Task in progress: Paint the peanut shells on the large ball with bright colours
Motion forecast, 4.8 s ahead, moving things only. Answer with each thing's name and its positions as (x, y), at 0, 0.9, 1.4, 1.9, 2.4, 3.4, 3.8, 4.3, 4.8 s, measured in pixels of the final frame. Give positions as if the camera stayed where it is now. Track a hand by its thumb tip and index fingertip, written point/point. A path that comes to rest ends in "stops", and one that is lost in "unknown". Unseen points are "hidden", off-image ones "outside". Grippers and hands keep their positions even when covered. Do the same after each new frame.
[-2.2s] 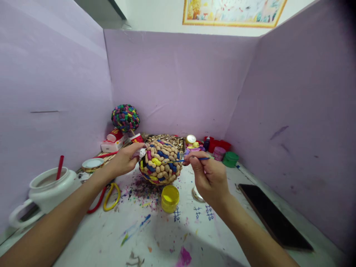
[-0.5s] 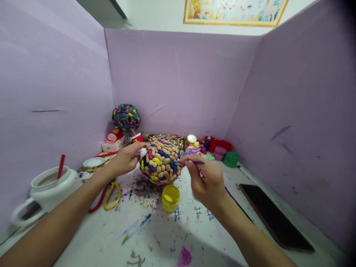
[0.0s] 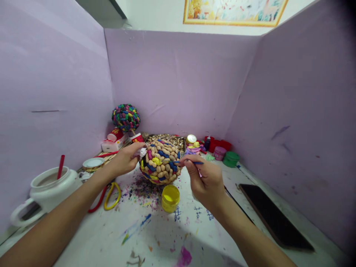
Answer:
blue paintbrush: (185, 162) (186, 163) (186, 162) (187, 160) (186, 162) (182, 163) (184, 162) (185, 162) (188, 169)
right hand: (188, 161)/(181, 164) (190, 160)/(183, 164) (189, 161)/(182, 164) (190, 160)/(182, 162) (189, 161)/(182, 164) (185, 164)/(176, 164) (188, 162)/(180, 164) (189, 160)/(181, 163) (191, 159)/(191, 170)

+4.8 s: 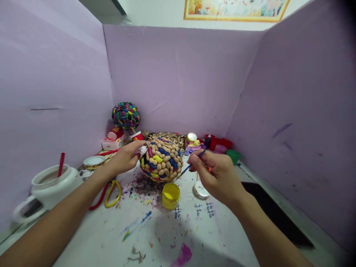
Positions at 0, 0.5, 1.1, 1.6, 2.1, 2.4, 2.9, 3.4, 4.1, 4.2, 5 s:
blue paintbrush: (189, 166) (196, 153) (186, 158) (189, 157) (189, 156) (190, 156) (189, 157) (188, 158) (190, 156) (194, 155) (196, 154)
crumpled white tissue: (143, 150) (141, 150) (142, 150) (143, 151) (144, 153) (144, 154) (145, 158) stops
left hand: (138, 154)/(149, 145) (139, 154)/(146, 146) (138, 155)/(147, 146) (138, 155)/(148, 146) (138, 157)/(149, 149) (137, 160)/(149, 150) (138, 163)/(149, 155) (140, 164)/(152, 154) (141, 164)/(153, 154) stops
right hand: (192, 156)/(192, 167) (198, 151)/(190, 154) (190, 156)/(183, 159) (191, 156)/(183, 158) (193, 155)/(186, 158) (192, 156)/(186, 157) (191, 156)/(186, 156) (188, 155)/(186, 156) (191, 152)/(190, 156) (195, 152)/(193, 155) (195, 152)/(193, 156)

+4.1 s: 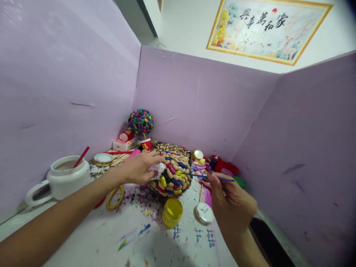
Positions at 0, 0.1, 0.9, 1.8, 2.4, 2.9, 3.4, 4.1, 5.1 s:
large peanut-shell ball: (171, 174) (172, 174) (173, 174) (173, 173) (164, 169) (167, 169) (166, 169) (169, 166) (172, 165)
blue paintbrush: (207, 177) (212, 177) (212, 176) (214, 174) (218, 168) hidden hidden hidden (191, 174)
crumpled white tissue: (159, 168) (159, 169) (159, 167) (157, 163) (146, 155) (147, 154) (147, 153) (150, 156) (154, 152)
left hand: (153, 172)/(166, 165) (154, 172)/(165, 165) (155, 170)/(167, 163) (154, 167)/(163, 159) (146, 160)/(151, 154) (146, 161)/(152, 152) (149, 160)/(152, 150) (152, 168)/(154, 148) (160, 170)/(154, 144)
right hand: (211, 174)/(207, 177) (214, 174)/(210, 176) (214, 174)/(209, 177) (222, 171)/(216, 173) (216, 169)/(213, 162) (183, 185)/(188, 170) (183, 187)/(185, 168) (188, 185)/(188, 167) (193, 188)/(191, 164)

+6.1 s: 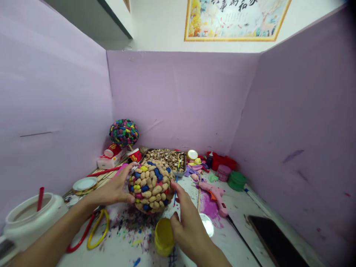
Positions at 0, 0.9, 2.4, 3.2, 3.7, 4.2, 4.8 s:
blue paintbrush: (175, 193) (199, 175) (196, 199) (186, 183) (181, 185) (183, 183) (180, 188)
right hand: (177, 217)/(171, 183) (195, 185)/(189, 174) (201, 191)/(195, 200) (188, 183)/(182, 185) (183, 186)/(176, 190) (184, 184)/(178, 187) (180, 188)/(176, 197)

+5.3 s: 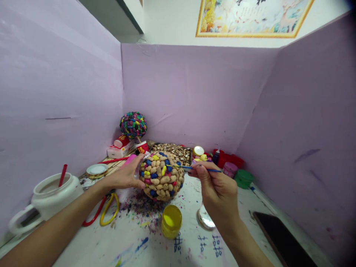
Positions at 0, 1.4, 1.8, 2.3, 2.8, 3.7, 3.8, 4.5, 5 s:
crumpled white tissue: (146, 155) (141, 168) (141, 169) stops

